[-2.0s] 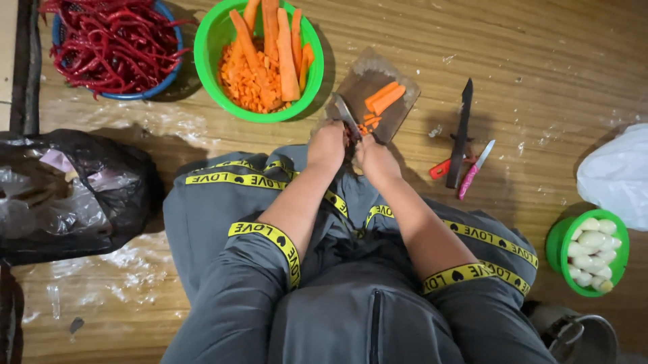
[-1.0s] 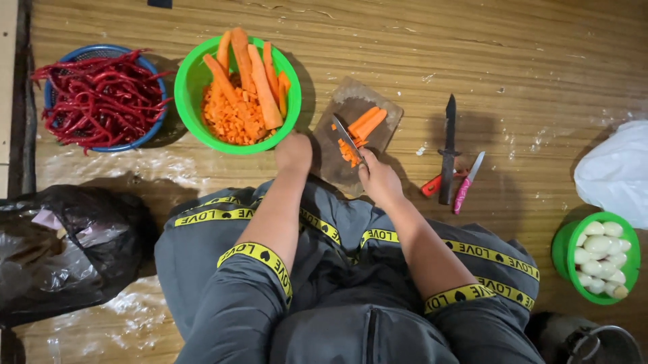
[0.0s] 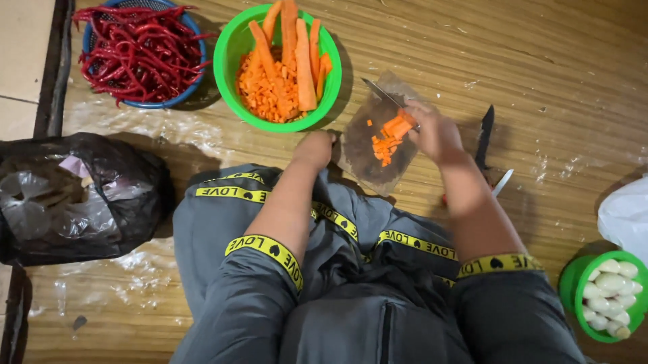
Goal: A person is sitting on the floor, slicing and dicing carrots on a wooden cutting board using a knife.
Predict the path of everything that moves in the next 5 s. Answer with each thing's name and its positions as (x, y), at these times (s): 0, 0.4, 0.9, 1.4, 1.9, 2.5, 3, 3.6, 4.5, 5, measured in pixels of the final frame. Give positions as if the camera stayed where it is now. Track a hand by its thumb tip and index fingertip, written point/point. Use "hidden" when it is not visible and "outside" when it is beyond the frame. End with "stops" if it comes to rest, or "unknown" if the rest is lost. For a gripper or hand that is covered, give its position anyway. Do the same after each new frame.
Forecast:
steel kitchen knife: (391, 101) (420, 106) (383, 133) (418, 142) (408, 146) (385, 157) (381, 162) (374, 161) (374, 163) (373, 157)
wooden cutting board: (383, 133) (405, 130) stops
bunch of carrot strips: (399, 125) (423, 129) (381, 159) (380, 171) (378, 162) (370, 164) (371, 168) (372, 165) (372, 163) (377, 159)
left hand: (332, 138)/(333, 140) (321, 141)/(320, 145) (353, 133)/(345, 137) (385, 144)/(383, 134) (374, 156)/(374, 143) (369, 159)/(363, 153) (369, 159)/(364, 153) (368, 160)/(363, 155) (365, 158)/(362, 155) (368, 158)/(361, 149)
right hand: (411, 136)/(407, 113) (433, 134)/(441, 126) (385, 171)/(399, 155) (399, 177)/(415, 166) (386, 185)/(409, 171) (399, 188)/(403, 183) (396, 196)/(399, 193) (389, 190)/(391, 178) (389, 191)/(392, 188) (389, 189)/(392, 182)

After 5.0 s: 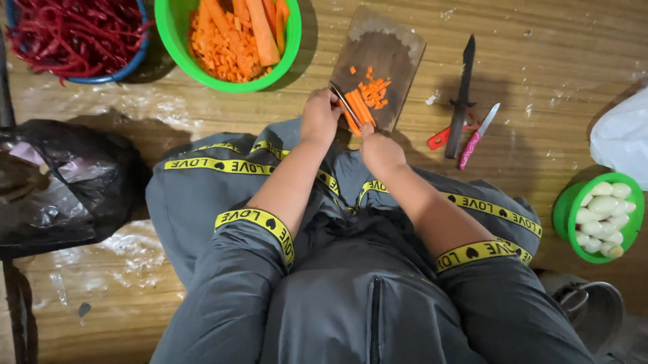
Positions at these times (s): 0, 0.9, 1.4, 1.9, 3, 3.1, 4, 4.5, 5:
steel kitchen knife: (348, 109) (372, 88) (389, 52) (376, 83) (357, 79) (362, 79) (352, 82) (351, 86) (353, 78)
bunch of carrot strips: (356, 112) (364, 122) (368, 113) (362, 92) (357, 93) (352, 96) (350, 94) stops
pile of diced carrot: (375, 92) (386, 80) (388, 63) stops
left hand: (343, 111)/(335, 103) (350, 130)/(361, 109) (358, 124)/(362, 97) (357, 110)/(350, 82) (350, 104)/(349, 84) (350, 107)/(347, 87) (347, 99)/(347, 88) (346, 99)/(343, 89) (345, 111)/(343, 88)
right hand: (369, 141)/(372, 134) (390, 113)/(398, 114) (401, 80)/(407, 82) (383, 119)/(389, 113) (366, 118)/(373, 104) (372, 116)/(375, 108) (359, 118)/(365, 112) (360, 119)/(365, 116) (362, 113)/(367, 113)

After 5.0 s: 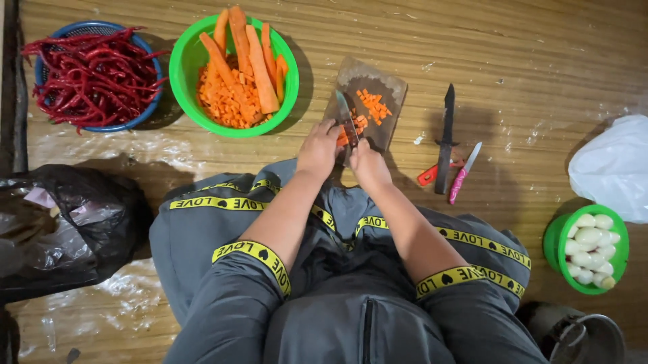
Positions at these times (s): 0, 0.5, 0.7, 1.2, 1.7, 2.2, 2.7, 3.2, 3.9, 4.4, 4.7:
steel kitchen knife: (347, 120) (347, 119) (341, 123) (342, 124) (340, 119) (335, 116) (350, 112) (375, 108) (387, 111) (391, 112) (391, 115)
left hand: (341, 150)/(338, 129) (336, 139)/(336, 134) (333, 135)/(335, 131) (337, 145)/(330, 132) (334, 141)/(328, 133) (336, 137)/(332, 129) (335, 136)/(329, 127) (324, 87)/(318, 76) (318, 87)/(321, 84) (368, 100)/(366, 103) (350, 112)/(347, 100)
right hand: (356, 151)/(361, 151) (355, 152)/(359, 150) (349, 155)/(355, 150) (350, 156)/(356, 154) (347, 150)/(352, 148) (345, 148)/(349, 147) (360, 141)/(365, 142) (380, 135)/(382, 122) (390, 130)/(386, 125) (392, 130)/(386, 129) (391, 137)/(389, 138)

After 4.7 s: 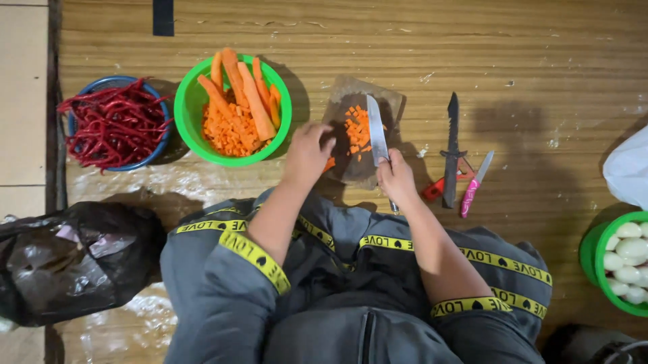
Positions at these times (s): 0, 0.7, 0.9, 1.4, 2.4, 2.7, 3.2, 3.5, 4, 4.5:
steel kitchen knife: (379, 140) (339, 157) (342, 154) (335, 152) (335, 153) (335, 147) (328, 150) (330, 148) (327, 154) (335, 153)
left hand: (336, 142)/(332, 130) (335, 171)/(326, 152) (331, 167)/(325, 153) (328, 167)/(330, 162) (331, 164)/(329, 161) (332, 163)/(329, 160) (329, 163)/(326, 158) (330, 165)/(325, 158) (325, 164)/(324, 159) (321, 166)/(319, 159)
right hand: (381, 161)/(380, 162) (353, 183)/(359, 181) (353, 181)/(358, 178) (344, 180)/(352, 174) (345, 182)/(350, 176) (345, 179)/(352, 172) (340, 182)/(346, 171) (341, 176)/(349, 170) (338, 183)/(344, 172) (346, 179)/(354, 178)

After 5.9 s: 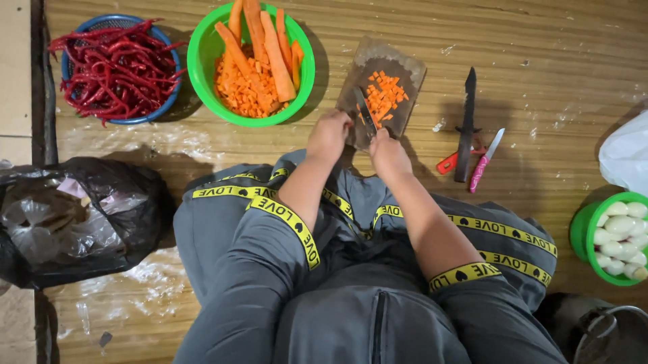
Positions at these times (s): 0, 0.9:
steel kitchen knife: (366, 113) (351, 113)

